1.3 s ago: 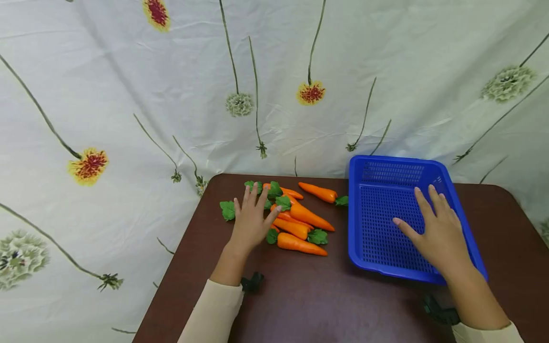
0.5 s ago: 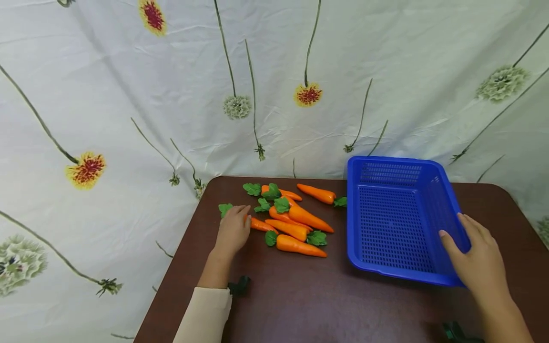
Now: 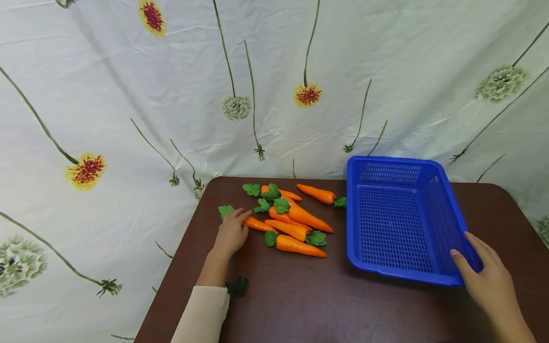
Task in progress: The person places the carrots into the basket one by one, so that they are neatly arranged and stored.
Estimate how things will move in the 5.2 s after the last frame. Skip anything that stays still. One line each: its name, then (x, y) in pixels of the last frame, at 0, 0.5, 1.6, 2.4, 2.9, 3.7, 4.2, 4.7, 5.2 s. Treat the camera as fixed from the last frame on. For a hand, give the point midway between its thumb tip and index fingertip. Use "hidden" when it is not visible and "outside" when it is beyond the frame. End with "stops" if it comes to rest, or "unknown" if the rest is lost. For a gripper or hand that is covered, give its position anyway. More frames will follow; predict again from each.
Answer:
orange toy carrot with green leaves: (253, 224) (252, 224) (247, 214) (288, 208) (310, 204) (357, 220) (387, 233) (406, 248) (399, 264)
left hand: (237, 217) (236, 221) (232, 216) (271, 211) (288, 209) (331, 218) (361, 230) (380, 245) (387, 246)
right hand: (450, 237) (453, 247) (447, 254) stops

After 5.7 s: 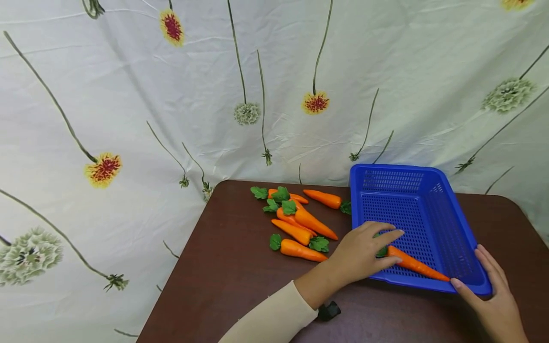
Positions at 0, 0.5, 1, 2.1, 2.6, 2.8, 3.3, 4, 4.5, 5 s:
orange toy carrot with green leaves: (301, 251) (301, 251) (301, 251) (301, 251) (296, 249) (297, 249) (298, 248) (301, 240) (306, 226) (326, 219)
left hand: (389, 246) (365, 237) (332, 228) (284, 236) (282, 241) (281, 244) (281, 244) (283, 238) (287, 226) (305, 219)

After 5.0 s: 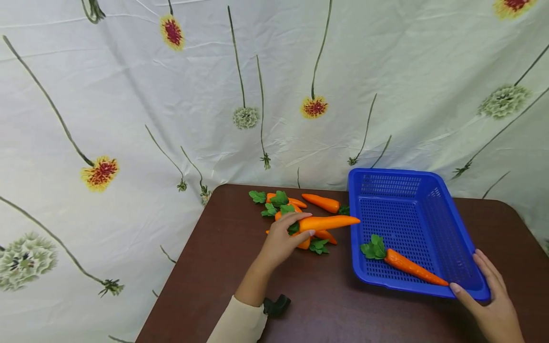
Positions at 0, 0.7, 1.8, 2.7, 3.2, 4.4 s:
orange toy carrot with green leaves: (326, 223) (363, 229) (419, 265) (408, 276) stops
left hand: (304, 223) (338, 228) (389, 260) (388, 257) (365, 244) (297, 224)

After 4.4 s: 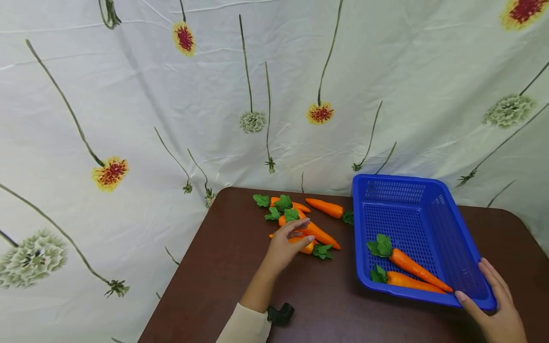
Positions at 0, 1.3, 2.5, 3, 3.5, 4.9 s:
orange toy carrot with green leaves: (298, 244) (298, 244) (297, 246) (297, 239) (303, 229) (368, 246)
left hand: (301, 227) (274, 239) (273, 243) (272, 238) (277, 229) (335, 239)

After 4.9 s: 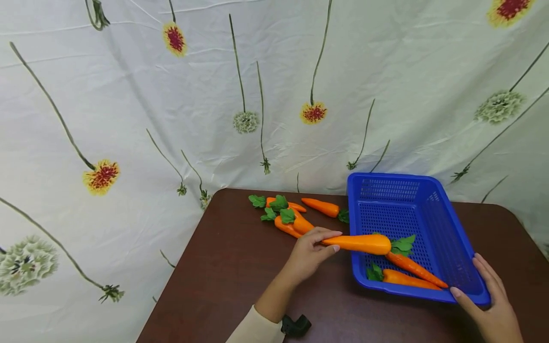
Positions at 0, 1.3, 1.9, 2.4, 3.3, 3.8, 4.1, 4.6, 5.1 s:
orange toy carrot with green leaves: (363, 244) (407, 280) stops
orange toy carrot with green leaves: (304, 225) (304, 225) (304, 225) (304, 225) (304, 225) (311, 229) (313, 225) (315, 221) (314, 217)
left hand: (330, 239) (369, 249) (351, 237) (329, 224) (296, 217) stops

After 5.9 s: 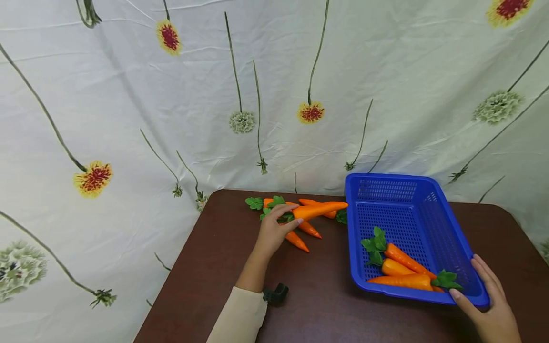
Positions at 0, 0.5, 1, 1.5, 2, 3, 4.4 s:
orange toy carrot with green leaves: (317, 210) (332, 212) (347, 220) (371, 236) (400, 254) (406, 278) (406, 278)
left hand: (290, 212) (303, 214) (317, 220) (340, 236) (367, 252) (377, 253) (320, 220)

